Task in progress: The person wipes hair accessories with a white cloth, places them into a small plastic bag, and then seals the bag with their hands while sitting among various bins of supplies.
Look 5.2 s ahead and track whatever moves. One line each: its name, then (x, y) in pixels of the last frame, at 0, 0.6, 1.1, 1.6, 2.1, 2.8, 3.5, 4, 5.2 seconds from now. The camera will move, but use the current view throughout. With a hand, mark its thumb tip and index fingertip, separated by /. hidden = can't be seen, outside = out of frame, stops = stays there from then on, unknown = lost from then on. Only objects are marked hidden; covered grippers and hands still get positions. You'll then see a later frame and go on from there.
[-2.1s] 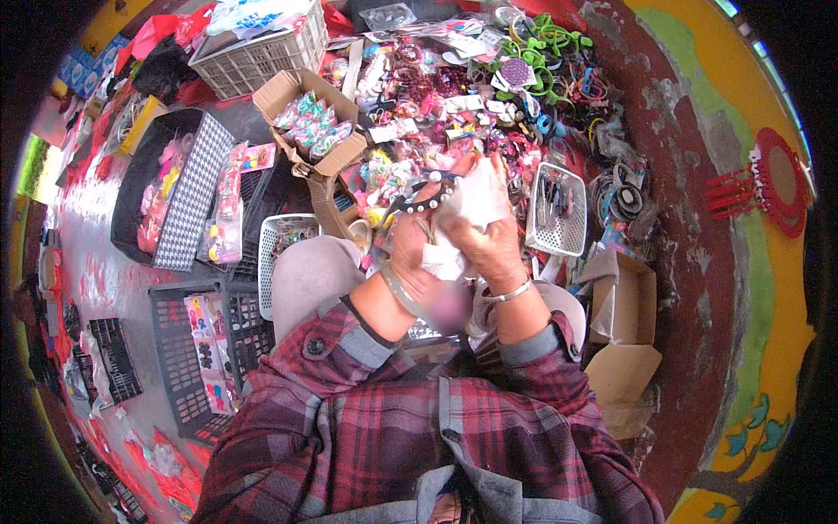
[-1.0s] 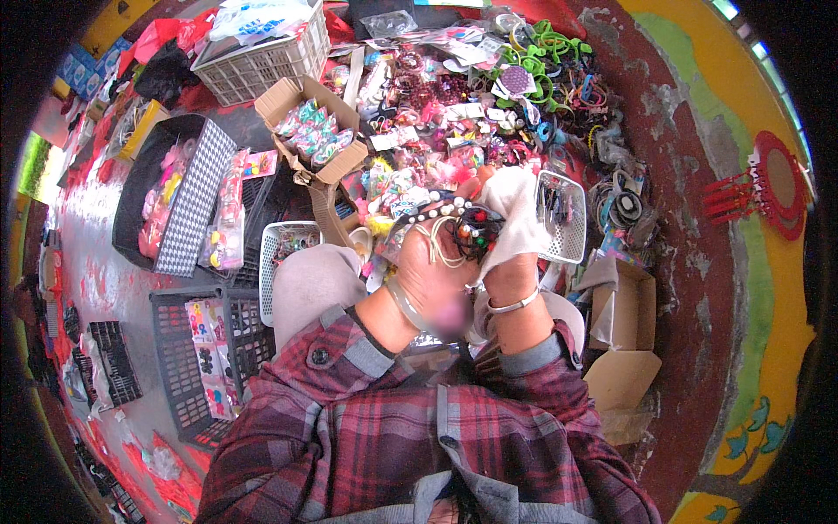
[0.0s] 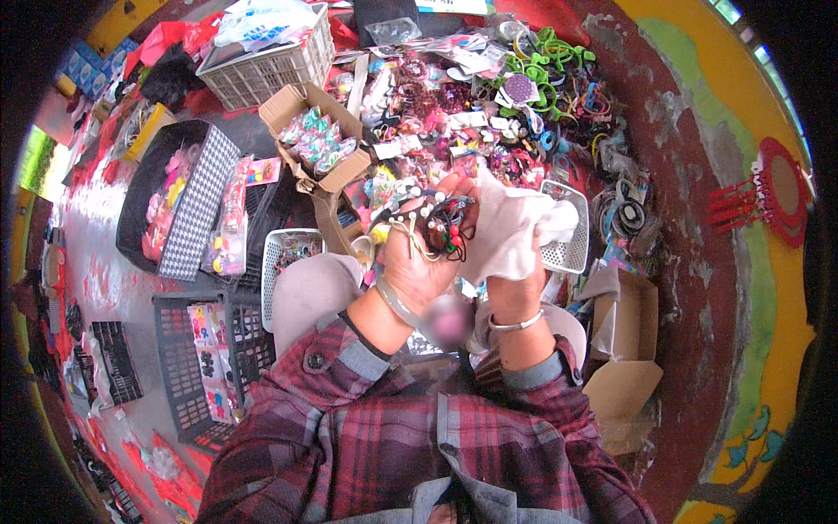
white cloth: (511, 225) (492, 238) (540, 221) (450, 253) (506, 222) (502, 273) (439, 295) (403, 318) (490, 293)
bunch of beaded hair ties: (435, 220) (449, 231) (451, 237) (447, 234) (443, 231) (418, 270) (402, 336) (374, 310) (393, 324)
left hand: (421, 193)/(454, 178) (447, 212)/(478, 200) (433, 199)/(462, 184) (473, 244)/(481, 213) (453, 210)/(483, 202) (408, 234)/(443, 221) (404, 321)/(443, 303) (389, 304)/(428, 282) (372, 289)/(406, 273)
right hand: (532, 225)/(506, 200) (494, 238)/(485, 204) (596, 222)/(550, 182) (451, 246)/(456, 204) (491, 222)/(478, 200) (540, 268)/(492, 232) (438, 295)/(442, 248) (403, 318)/(407, 261) (557, 280)/(498, 244)

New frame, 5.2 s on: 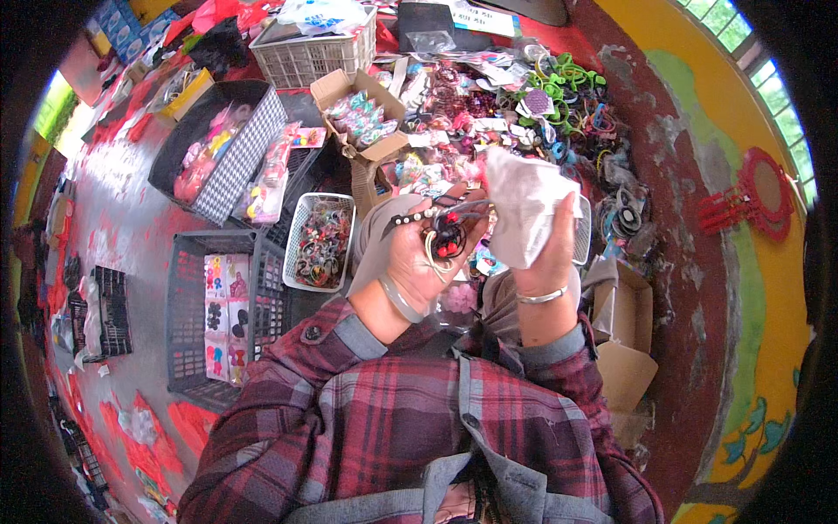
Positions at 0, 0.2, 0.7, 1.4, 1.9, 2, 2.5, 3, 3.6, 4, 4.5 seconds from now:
white cloth: (524, 203) (550, 203) (544, 211) (460, 242) (464, 239) (486, 220) (517, 219) (494, 210) (516, 218) (494, 233) (484, 236)
bunch of beaded hair ties: (443, 231) (444, 224) (437, 227) (423, 226) (420, 214) (452, 220) (456, 234) (464, 222) (437, 222) (292, 228) (325, 249)
left hand: (430, 199)/(459, 187) (424, 193)/(459, 182) (419, 192)/(454, 189) (433, 209)/(461, 198) (461, 231)/(465, 215) (452, 215)/(465, 208) (443, 205)/(475, 196) (472, 221)/(492, 214) (425, 196)/(454, 191) (283, 213)/(297, 204) (313, 245)/(318, 244)
right hand: (572, 191)/(529, 167) (608, 195)/(571, 162) (594, 203)/(567, 179) (436, 261)/(435, 218) (441, 243)/(446, 198) (467, 220)/(472, 182) (550, 208)/(514, 193) (483, 216)/(491, 187) (560, 199)/(524, 173) (522, 206)/(492, 197) (504, 208)/(483, 203)

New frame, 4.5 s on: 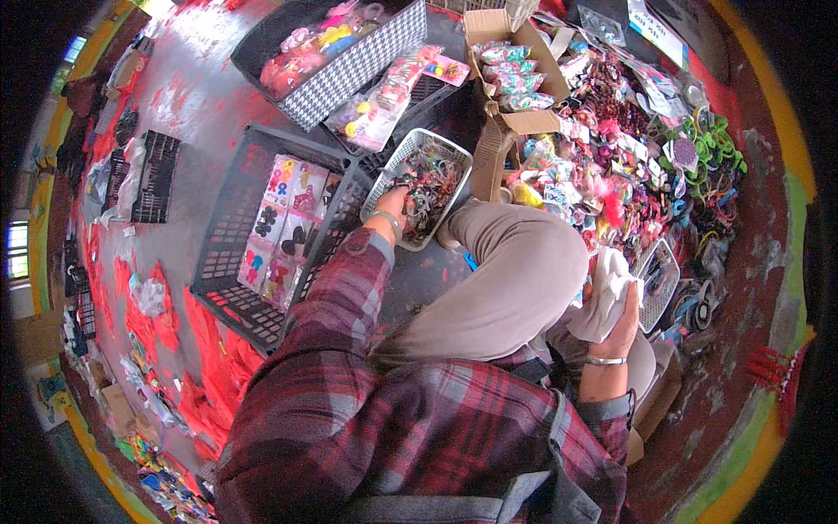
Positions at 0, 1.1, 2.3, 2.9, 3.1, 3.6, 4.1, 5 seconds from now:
white cloth: (602, 295) (682, 333) (566, 309) (567, 291) (567, 262) (551, 242) (559, 258) (670, 299)
clear plastic bag of colorful hair accessories: hidden (544, 225) (544, 225) (544, 225) (544, 225) (544, 225) (548, 239) (654, 275)
left hand: (403, 186)/(409, 188) (659, 134)/(665, 146) (701, 343)/(696, 355) (692, 353)/(687, 363) (677, 358)/(674, 363) (667, 351)/(665, 357) (683, 354)/(672, 362) outside
right hand: (636, 281)/(618, 259) (683, 341)/(690, 314) (573, 295)/(569, 296) (570, 281)/(566, 283) (567, 259)/(566, 257) (550, 227)/(548, 231) (560, 247)/(557, 246) (686, 267)/(683, 259)

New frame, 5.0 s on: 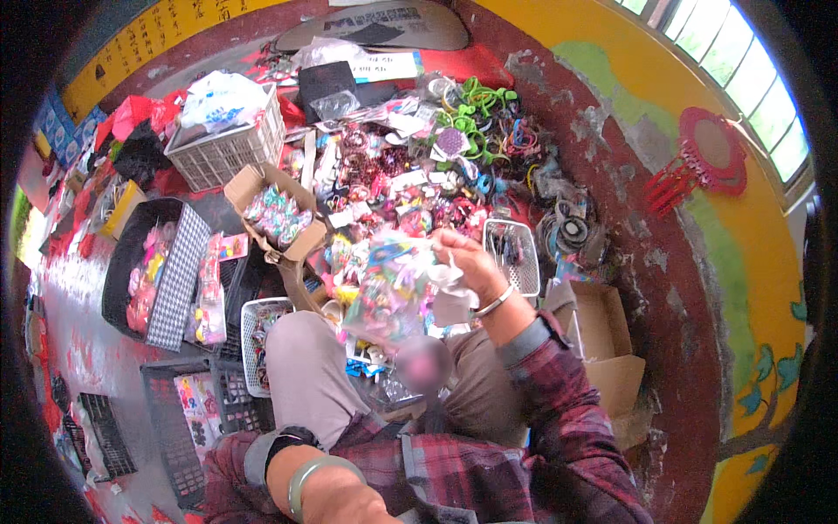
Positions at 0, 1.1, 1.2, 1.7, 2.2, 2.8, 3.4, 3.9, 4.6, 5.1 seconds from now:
white cloth: (449, 282) (452, 228) (472, 204) (460, 226) (405, 207) (405, 270) (426, 264) (423, 245) (418, 209) (393, 235)
clear plastic bag of colorful hair accessories: (390, 291) (377, 237) (376, 236) (396, 245) (398, 282) (397, 298) (403, 271) (393, 241) (398, 234) (370, 220)
left hand: outside (370, 234)/(376, 219) (376, 237)/(379, 219) (399, 254)/(398, 231) (410, 255)/(414, 241) (420, 280)/(425, 251) (415, 283)/(420, 257) (390, 252)/(396, 225) (410, 245)/(408, 225) (372, 219)/(373, 209)
right hand: (438, 248)/(430, 246) (480, 193)/(460, 194) (482, 191)/(473, 192) (484, 201)/(479, 204) (417, 260)/(413, 238) (399, 242)/(408, 229) (429, 217)/(424, 242) (451, 210)/(419, 203) (435, 209)/(413, 208) (398, 236)/(397, 232)

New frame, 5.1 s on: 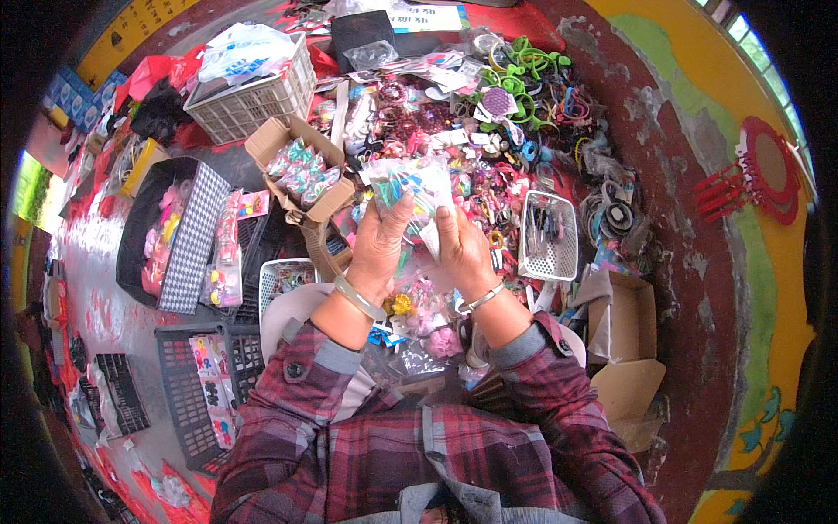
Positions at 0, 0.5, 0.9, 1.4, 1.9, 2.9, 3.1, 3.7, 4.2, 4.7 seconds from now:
white cloth: (432, 210) (457, 228) (409, 189) (395, 192) (487, 253) (501, 205) (518, 202) (477, 226) (442, 277) (460, 269)
clear plastic bag of colorful hair accessories: (406, 196) (399, 203) (386, 198) (371, 184) (461, 215) (452, 224) (415, 216) (449, 229) (446, 249) (442, 268)
left hand: (408, 195)/(411, 180) (379, 182)/(390, 171) (400, 196)/(410, 183) (376, 186)/(402, 178) (424, 201)/(419, 176) (424, 213)/(432, 195) (376, 192)/(406, 182) (462, 246)/(457, 207) (465, 271)/(472, 248) (456, 265)/(462, 240)
right hand: (438, 212)/(438, 205) (488, 188)/(459, 203) (418, 216)/(419, 177) (398, 241)/(402, 194) (459, 187)/(434, 178) (485, 178)/(469, 170) (558, 163)/(519, 142) (493, 183)/(459, 195) (425, 228)/(429, 223) (450, 211)/(445, 224)

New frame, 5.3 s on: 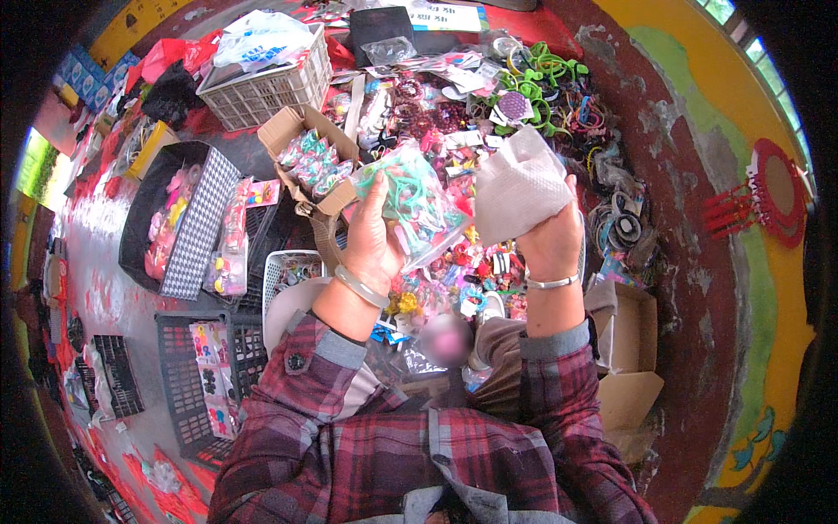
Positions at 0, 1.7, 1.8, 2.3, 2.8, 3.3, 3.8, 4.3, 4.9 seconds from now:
white cloth: (519, 187) (465, 209) (477, 203) (512, 190) (475, 222) (481, 220) (505, 204) (487, 226) (504, 220)
clear plastic bag of colorful hair accessories: (411, 203) (409, 182) (416, 186) (474, 215) (462, 262) (460, 265) (468, 257) (461, 234) (466, 234)
left hand: (380, 175)/(396, 171) (375, 172)/(395, 154) (382, 176)/(406, 159) (427, 188)/(436, 185) (475, 237)/(480, 227) (470, 248)/(477, 239) (471, 237)/(474, 237) (462, 221)/(463, 220) (457, 221)/(458, 220)
right hand: (574, 176)/(531, 150) (471, 189)/(457, 177) (479, 186)/(467, 176) (514, 190)/(510, 182) (476, 222)/(476, 207) (485, 212)/(488, 200) (515, 187)/(519, 180) (506, 198)/(490, 184) (522, 183)/(501, 185)

